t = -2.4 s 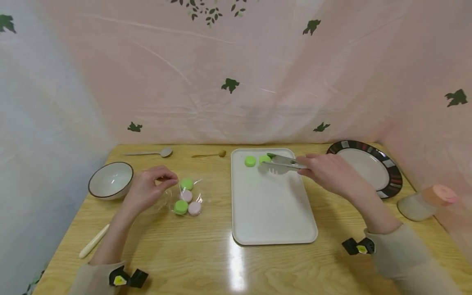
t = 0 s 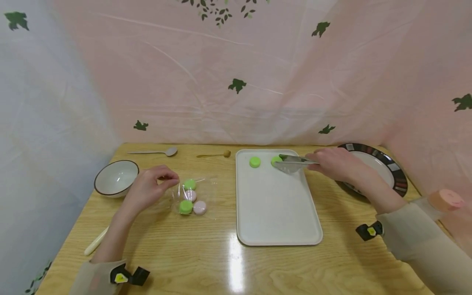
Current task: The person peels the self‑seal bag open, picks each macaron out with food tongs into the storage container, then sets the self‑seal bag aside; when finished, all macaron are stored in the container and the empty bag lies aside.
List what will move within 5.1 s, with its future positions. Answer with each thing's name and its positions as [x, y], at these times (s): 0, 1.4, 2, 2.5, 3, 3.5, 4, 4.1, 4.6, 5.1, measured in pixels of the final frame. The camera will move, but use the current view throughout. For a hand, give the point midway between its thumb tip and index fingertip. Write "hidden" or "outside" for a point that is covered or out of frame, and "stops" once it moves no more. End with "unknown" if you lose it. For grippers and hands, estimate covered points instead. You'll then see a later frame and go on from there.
metal food tongs: [299, 161] [253, 180] [239, 186] [232, 189] [227, 193] stops
right hand: [310, 169] [266, 186] [252, 193] [245, 195] [239, 197] [233, 197] [231, 198] [231, 198] [235, 197] [236, 197]

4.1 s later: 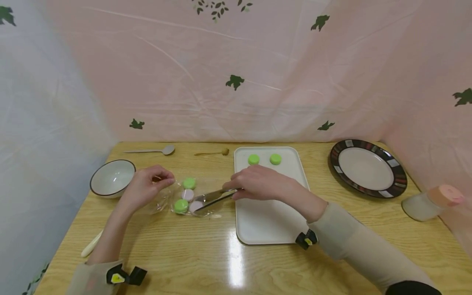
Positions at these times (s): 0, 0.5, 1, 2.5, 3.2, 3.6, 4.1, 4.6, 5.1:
metal food tongs: [221, 196] [223, 193] [223, 194] [280, 170] [279, 174] [279, 173] [282, 171] [257, 174] [233, 185]
pink macaron: [196, 207] [199, 203] [199, 204] [255, 173] [255, 176] [255, 177] [255, 179] hidden hidden
right hand: [230, 197] [233, 196] [235, 196] [291, 174] [290, 177] [290, 177] [292, 175] [270, 179] [246, 189]

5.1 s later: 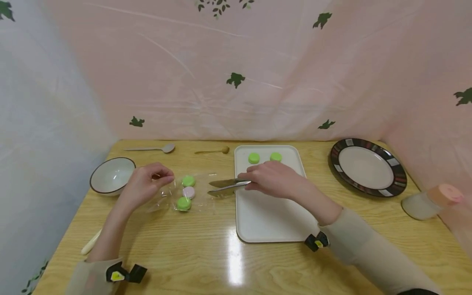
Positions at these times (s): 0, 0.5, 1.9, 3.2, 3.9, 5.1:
metal food tongs: [234, 184] [229, 183] [213, 185] [215, 185] [215, 185] [225, 184]
pink macaron: [188, 192] [188, 192] [188, 192] [192, 191] [191, 192] [202, 192]
right hand: [247, 187] [240, 186] [227, 188] [230, 188] [228, 188] [241, 188]

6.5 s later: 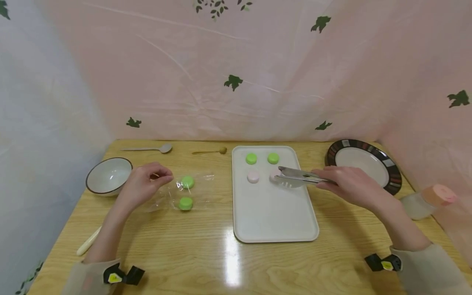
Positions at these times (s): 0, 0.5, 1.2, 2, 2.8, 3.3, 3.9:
metal food tongs: [302, 176] [300, 178] [300, 178] [295, 173] [234, 181] [220, 182] [219, 181]
right hand: [315, 181] [313, 182] [314, 183] [307, 178] [248, 186] [232, 185] [232, 185]

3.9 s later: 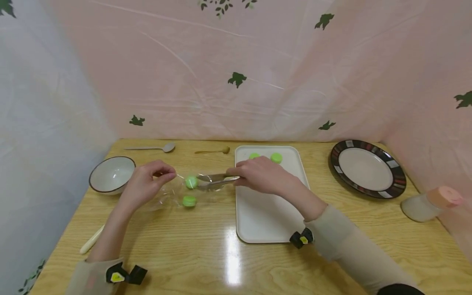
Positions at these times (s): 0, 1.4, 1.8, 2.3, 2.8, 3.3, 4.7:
metal food tongs: [221, 179] [214, 179] [215, 182] [214, 182] [222, 179] [272, 176] [284, 196]
green macaron: [191, 182] [193, 183] [193, 186] [193, 186] [200, 183] [247, 177] [257, 198]
right hand: [235, 183] [228, 183] [229, 185] [228, 186] [237, 183] [285, 181] [298, 200]

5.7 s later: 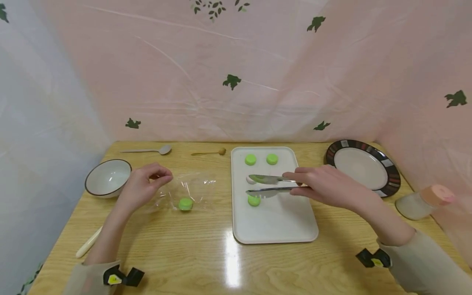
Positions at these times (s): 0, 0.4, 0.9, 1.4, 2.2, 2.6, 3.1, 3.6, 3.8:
metal food tongs: [277, 185] [240, 180] [220, 181] [216, 183] [222, 182] [213, 182] [208, 188] stops
right hand: [287, 188] [253, 185] [232, 183] [231, 186] [234, 185] [226, 182] [220, 187] stops

